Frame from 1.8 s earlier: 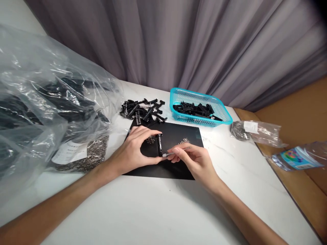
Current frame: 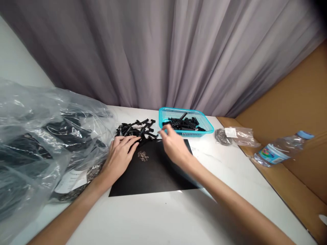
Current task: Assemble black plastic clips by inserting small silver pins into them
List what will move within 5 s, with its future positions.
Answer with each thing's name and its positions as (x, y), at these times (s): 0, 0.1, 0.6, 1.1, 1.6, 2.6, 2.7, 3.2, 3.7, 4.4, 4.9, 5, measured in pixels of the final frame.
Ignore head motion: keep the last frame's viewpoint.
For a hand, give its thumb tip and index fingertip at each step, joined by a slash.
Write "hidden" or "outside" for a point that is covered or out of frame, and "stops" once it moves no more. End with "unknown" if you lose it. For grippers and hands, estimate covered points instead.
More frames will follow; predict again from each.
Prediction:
black plastic clip: hidden hidden hidden hidden (135, 141) (135, 143) (134, 144) (135, 144) (139, 149) (148, 152) (150, 157) (150, 157)
thin metal tool: (161, 131) (154, 134) hidden hidden hidden hidden hidden hidden hidden (168, 167) stops
left hand: (138, 144)/(142, 138) (137, 144)/(143, 139) (140, 147)/(142, 138) (140, 145)/(142, 144) (137, 144)/(137, 143) (139, 147)/(137, 149) (139, 147)/(137, 149) (139, 148)/(138, 151) (145, 150)/(143, 141) (151, 154)/(155, 148) (151, 157)/(155, 154) (153, 158)/(155, 155)
right hand: (168, 137)/(160, 133) (162, 146)/(150, 138) (156, 142)/(154, 141) (155, 144)/(153, 143) (154, 156)/(147, 154) (152, 163)/(145, 161) (152, 165)/(144, 162) (150, 166)/(145, 163) (156, 165)/(152, 164) (166, 166)/(161, 163) (168, 169)/(162, 169) (171, 165)/(163, 166)

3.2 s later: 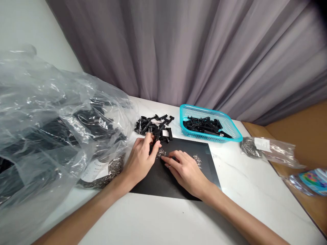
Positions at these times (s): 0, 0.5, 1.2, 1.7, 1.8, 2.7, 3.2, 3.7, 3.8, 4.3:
black plastic clip: (154, 138) (159, 144) (167, 149) (169, 154) (170, 155) (177, 165) (174, 163) stops
left hand: (159, 143)/(157, 145) (165, 146)/(163, 137) (171, 152)/(175, 146) (171, 155)/(174, 152) (173, 157)/(175, 154) (186, 181)/(177, 154) (183, 174)/(176, 157) (180, 173)/(172, 153) (181, 174)/(171, 157) (183, 170)/(179, 160)
right hand: (168, 164)/(162, 160) (174, 164)/(170, 161) (184, 167)/(179, 163) (187, 171)/(180, 169) (191, 168)/(182, 167) (189, 170)/(184, 168) (188, 167)/(182, 164) (188, 168)/(183, 163) (187, 168)/(184, 165) (186, 170)/(182, 171)

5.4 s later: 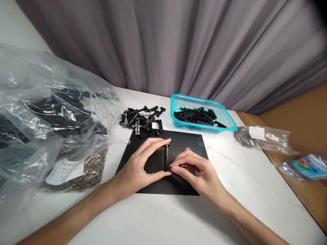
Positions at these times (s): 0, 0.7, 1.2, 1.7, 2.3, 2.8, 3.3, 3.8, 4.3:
black plastic clip: (167, 158) (167, 159) (168, 160) (168, 163) (170, 167) (169, 164) (163, 154) (164, 156) (166, 159)
left hand: (168, 170)/(171, 142) (166, 166)/(173, 146) (166, 168)/(173, 148) (166, 170)/(174, 150) (166, 173)/(175, 152) (166, 171)/(173, 149) (166, 163)/(166, 141) (167, 165)/(168, 143) (168, 169)/(170, 146)
right hand: (173, 168)/(171, 171) (175, 171)/(168, 174) (174, 175)/(169, 177) (169, 174)/(173, 173) (172, 179)/(175, 175) (175, 176)/(175, 178) (177, 194)/(170, 189) (179, 170)/(173, 170) (179, 166)/(179, 163)

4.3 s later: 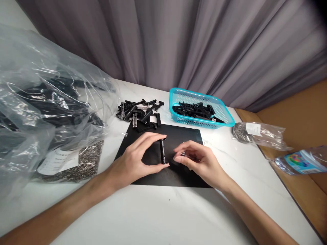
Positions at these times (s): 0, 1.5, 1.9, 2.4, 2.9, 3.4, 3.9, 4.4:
black plastic clip: (162, 152) (164, 153) (164, 153) (164, 155) (167, 158) (166, 160) (166, 157) (164, 153)
thin metal tool: (187, 156) (179, 167) (180, 168) (180, 168) (181, 164) (181, 161) (186, 157) (183, 159)
left hand: (165, 162)/(167, 138) (164, 161)/(168, 140) (164, 160)/(168, 139) (163, 162)/(170, 143) (165, 166)/(172, 147) (164, 165)/(172, 147) (165, 164)/(171, 144) (166, 165)/(166, 140)
right hand: (176, 158)/(175, 156) (173, 165)/(167, 156) (173, 166)/(167, 155) (172, 169)/(163, 158) (171, 173)/(164, 159) (168, 173)/(179, 160) (170, 164)/(173, 164) (185, 153)/(179, 163)

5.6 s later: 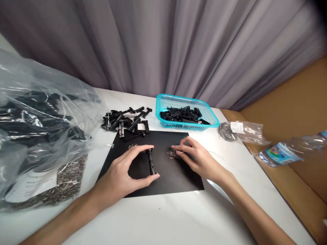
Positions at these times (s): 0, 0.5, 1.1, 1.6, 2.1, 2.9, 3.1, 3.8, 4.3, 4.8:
black plastic clip: (151, 162) (153, 165) (154, 167) (155, 165) (156, 167) (158, 169) (157, 168) (158, 167) (157, 168) (158, 171)
thin metal tool: hidden (178, 157) (182, 151) hidden hidden hidden hidden hidden hidden hidden
left hand: (156, 173)/(152, 148) (157, 176)/(155, 150) (157, 177)/(156, 151) (159, 176)/(157, 151) (159, 179)/(157, 153) (161, 183)/(159, 151) (160, 180)/(159, 152) (160, 181)/(159, 153) (161, 181)/(160, 155) (163, 186)/(161, 160)
right hand: (179, 154)/(170, 148) (178, 151)/(173, 153) (180, 147)/(176, 147) (185, 144)/(181, 146) (185, 146)/(184, 146) (171, 165)/(171, 163) (169, 166)/(170, 165) (171, 164)/(165, 163) (171, 162)/(167, 158) (168, 162)/(167, 162)

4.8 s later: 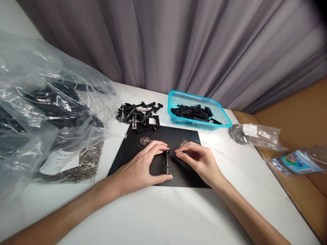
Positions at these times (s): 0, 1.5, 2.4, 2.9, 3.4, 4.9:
right hand: (177, 155)/(176, 155) (171, 154)/(167, 156) (173, 153)/(170, 153) (174, 152)/(174, 153) (176, 152)/(174, 155) (174, 152)/(172, 154)

